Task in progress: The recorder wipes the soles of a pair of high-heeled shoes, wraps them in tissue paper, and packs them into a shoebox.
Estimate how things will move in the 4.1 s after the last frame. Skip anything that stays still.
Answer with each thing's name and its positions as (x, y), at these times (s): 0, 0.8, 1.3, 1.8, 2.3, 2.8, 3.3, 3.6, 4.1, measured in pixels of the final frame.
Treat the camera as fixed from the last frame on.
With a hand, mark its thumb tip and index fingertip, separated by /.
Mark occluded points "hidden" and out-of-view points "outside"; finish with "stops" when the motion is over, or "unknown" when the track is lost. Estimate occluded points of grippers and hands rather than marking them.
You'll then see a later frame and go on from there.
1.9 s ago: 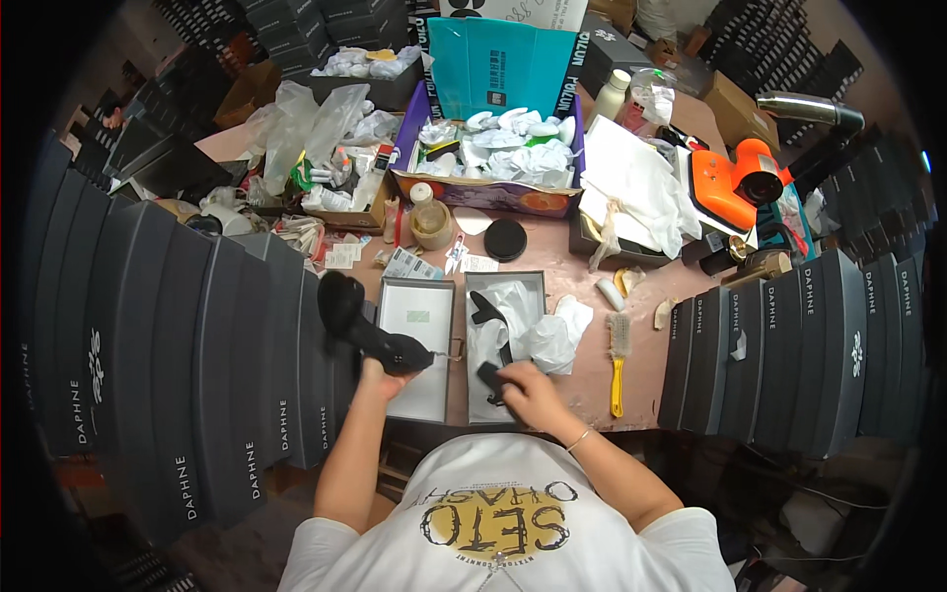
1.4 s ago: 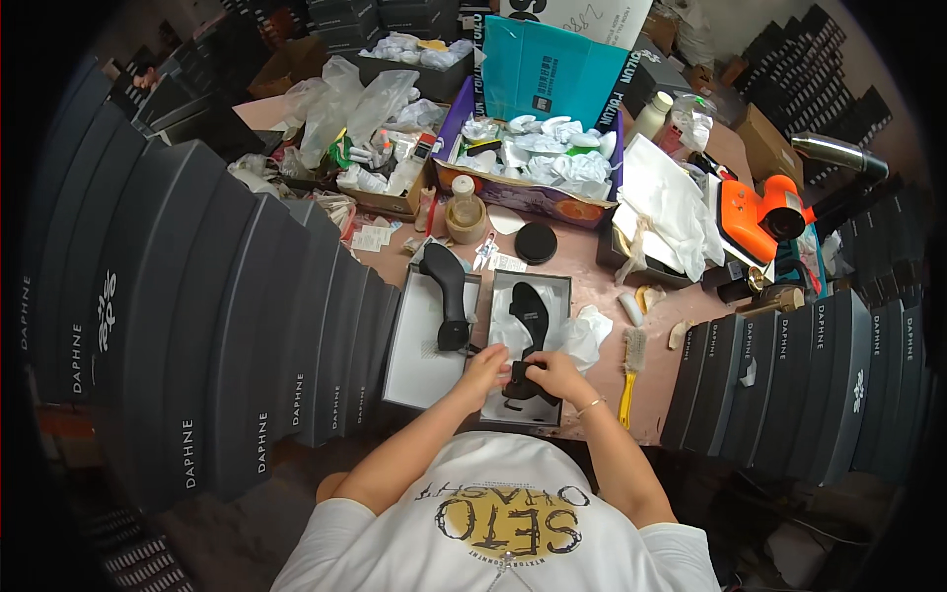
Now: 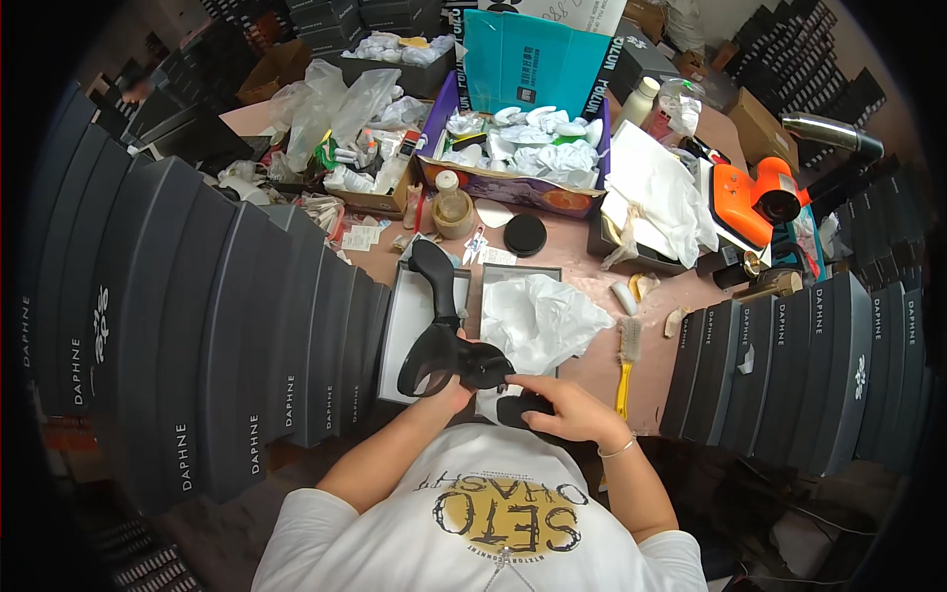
black high-heeled sandal: (451, 360) (490, 370) (474, 372) (461, 359) (521, 334) (482, 309) (496, 288) (493, 283) (485, 282)
black oval sponge: (522, 410) hidden hidden (514, 421) (535, 392) (590, 331) (552, 232) (517, 227) (519, 239)
left hand: (456, 330)/(481, 343) (467, 326)/(486, 338) (458, 316)/(482, 325) (446, 320)/(468, 329) (505, 410)/(500, 360) (406, 373)/(467, 342) (496, 348)/(503, 329) stops
right hand: (530, 416)/(515, 376) (479, 381)/(477, 363) (483, 362)/(481, 344) (497, 404)/(485, 395) (517, 374)/(510, 361) (603, 312)/(576, 310) (553, 232)/(552, 214) (522, 240)/(524, 224) (528, 241)/(527, 238)

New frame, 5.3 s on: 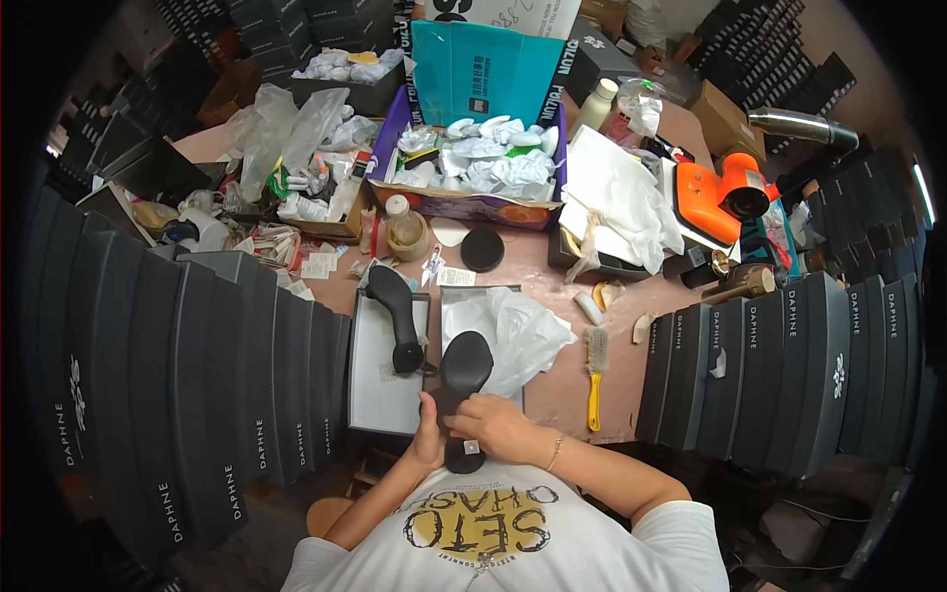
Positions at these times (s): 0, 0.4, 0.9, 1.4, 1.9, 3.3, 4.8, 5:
black high-heeled sandal: (400, 315) (400, 315) (400, 315) (400, 316) (444, 386) (491, 393) (432, 349) (424, 346)
black high-heeled sandal: (463, 397) (467, 416) (473, 395) (464, 345) stops
black oval sponge: (448, 403) (467, 358) (496, 332) (510, 348) hidden (515, 306) (540, 273) (540, 273)
left hand: (416, 390)/(470, 388) (423, 393)/(487, 399) (431, 382)/(486, 393) (410, 324)/(406, 315) (408, 381)/(460, 377) (500, 431)/(493, 415) (428, 351)/(432, 336) (431, 351)/(434, 335)
right hand: (459, 434)/(449, 424) (473, 397)/(465, 381) (503, 335)/(504, 327) (517, 351)/(514, 339) (460, 423)/(445, 416) (519, 318)/(519, 307) (464, 402)/(460, 413) (458, 405)/(453, 411)

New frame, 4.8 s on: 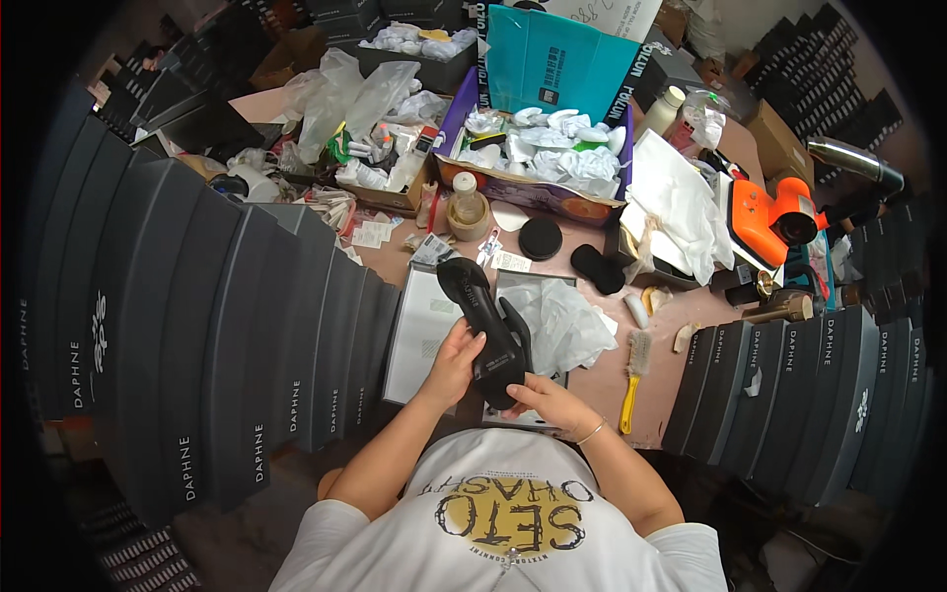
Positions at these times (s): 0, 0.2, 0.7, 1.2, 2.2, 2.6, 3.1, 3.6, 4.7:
black high-heeled sandal: (485, 329) (479, 325) (478, 336) (478, 332) (487, 319) (465, 350) (412, 369) (395, 396) (496, 368)
black oval sponge: (598, 268) (598, 268) (598, 268) (598, 268) (590, 269) (526, 295) (541, 369) (536, 355) (516, 356)
left hand: (481, 331)/(486, 316) (485, 331)/(488, 316) (490, 353)/(485, 329) (485, 350)/(485, 339) (466, 339)/(543, 327) (502, 384)/(525, 327) (408, 371)/(483, 289) (387, 345)/(479, 298) (458, 331)/(510, 358)
right hand: (508, 387)/(501, 397) (503, 389)/(495, 394) (518, 363)/(510, 389) (510, 390)/(512, 375) (593, 285)/(597, 274) (541, 325)/(535, 281) (558, 396)/(550, 369) (537, 335)/(530, 317) (502, 371)/(496, 347)

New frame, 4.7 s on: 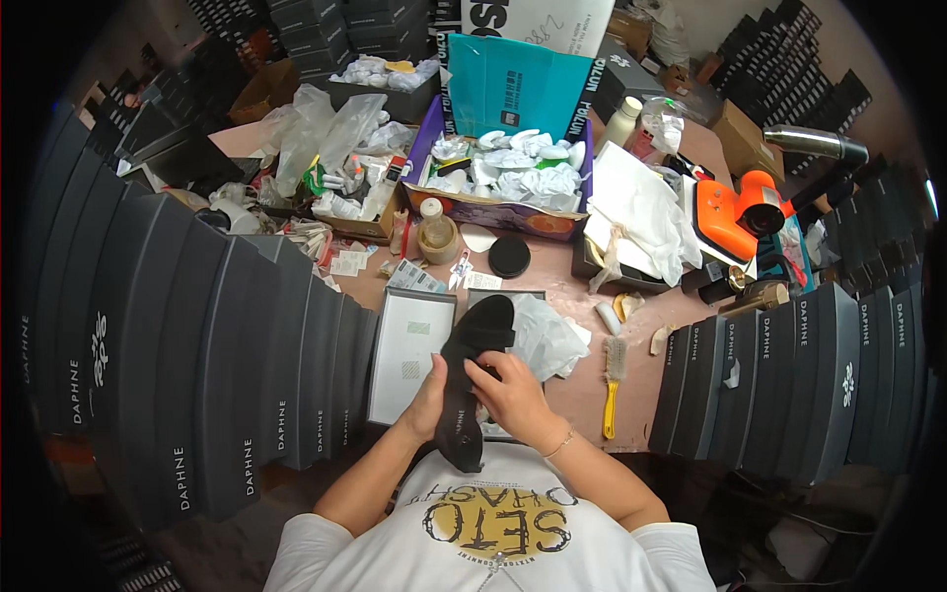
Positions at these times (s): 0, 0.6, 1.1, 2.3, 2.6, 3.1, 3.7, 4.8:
black high-heeled sandal: (466, 382) (418, 363) (420, 360) (420, 360) (420, 360) (420, 360) (420, 360) hidden
black high-heeled sandal: (505, 405) (505, 405) (515, 365) (452, 392) (464, 397) (440, 386) (440, 381) (393, 400)
black oval sponge: (490, 371) (493, 396) (517, 393) (545, 373) (504, 378) (595, 314) stops
large white tissue wrap: (545, 336) (545, 336) (545, 336) (545, 336) (545, 336) (519, 350) (597, 333) (402, 316)
white foam shoe insert: hidden hidden hidden hidden hidden hidden (562, 342) (508, 327)
left hand: (431, 351)/(484, 374) (414, 346)/(393, 325) (483, 369)/(488, 370) (473, 393)/(474, 391) (474, 398)/(475, 392) (452, 381)/(453, 382) (454, 368)/(468, 356) (403, 396)/(417, 384)
right hand: (476, 387)/(468, 364) (505, 406)/(506, 388) (527, 401)/(523, 395) (559, 388)/(542, 374) (519, 385)/(501, 365) (497, 394)/(496, 366) (630, 342)/(604, 328) (390, 359)/(388, 352)

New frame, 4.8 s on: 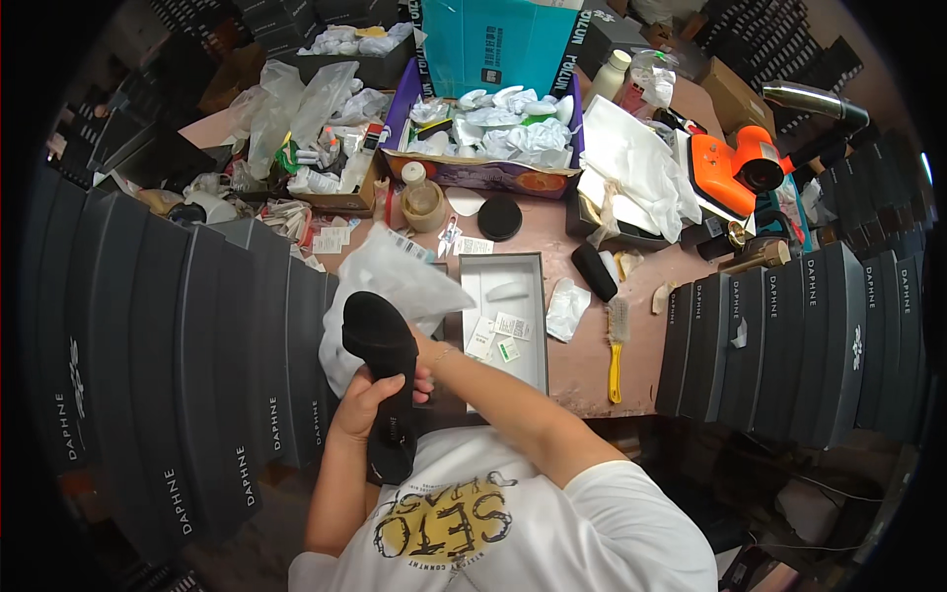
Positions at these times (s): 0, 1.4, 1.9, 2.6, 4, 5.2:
black high-heeled sandal: (389, 382) (397, 364) (467, 356) (524, 374) (443, 372) (435, 342)
large white tissue wrap: (391, 289) (400, 324) stops
white foam shoe insert: (506, 292) (500, 284) (475, 303) (433, 412) hidden (439, 385)
left hand: (400, 376)/(413, 361) (401, 353)/(413, 353) (430, 323)/(479, 324) (468, 354)/(505, 352) (441, 367)/(459, 370) (427, 350)/(447, 331)
right hand: (383, 335)/(379, 329) (519, 280)/(519, 265) (478, 298)/(470, 291) (445, 425)/(430, 395) (448, 436)/(429, 417) (467, 413)/(463, 383)

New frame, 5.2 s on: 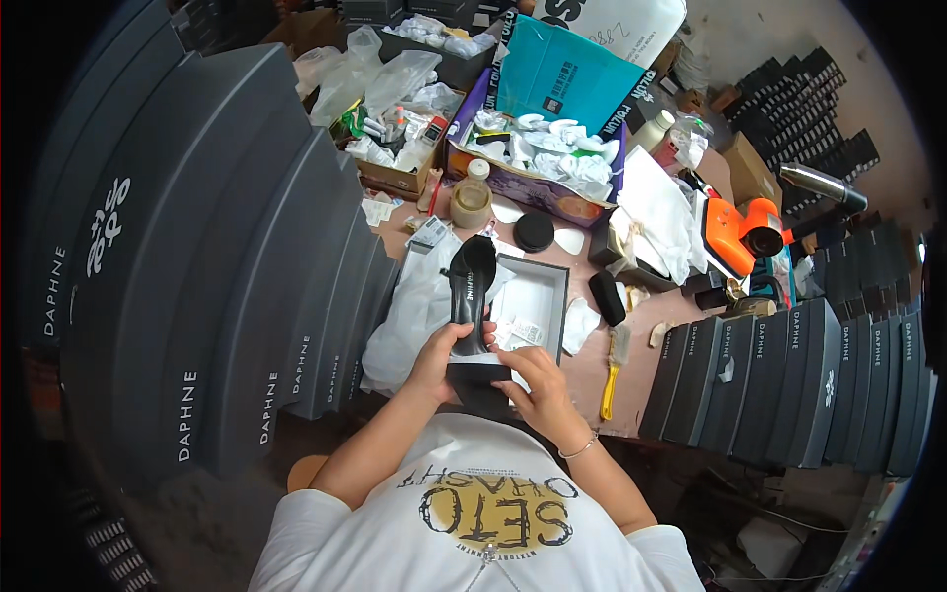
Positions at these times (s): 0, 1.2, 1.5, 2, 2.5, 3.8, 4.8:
black high-heeled sandal: (472, 323) (507, 312) (519, 329) (505, 322) (524, 344) stops
white foam shoe insert: (475, 360) (501, 350) (506, 362) (478, 356) (514, 367) (514, 367) hidden
thin black ankle strap: hidden hidden hidden (557, 306) (540, 334) (534, 359) (518, 337)
left hand: (469, 326)/(485, 314) (504, 296)/(524, 301) (515, 306)/(535, 312) (510, 303)/(526, 313) (523, 348)/(520, 328) (434, 346)/(421, 335) (512, 343)/(514, 350)
right hand: (499, 389)/(503, 358) (519, 377)/(533, 348) (523, 393)/(532, 364) (560, 316)/(555, 309) (555, 324)/(535, 334) (536, 344)/(527, 355) (528, 345)/(527, 331)

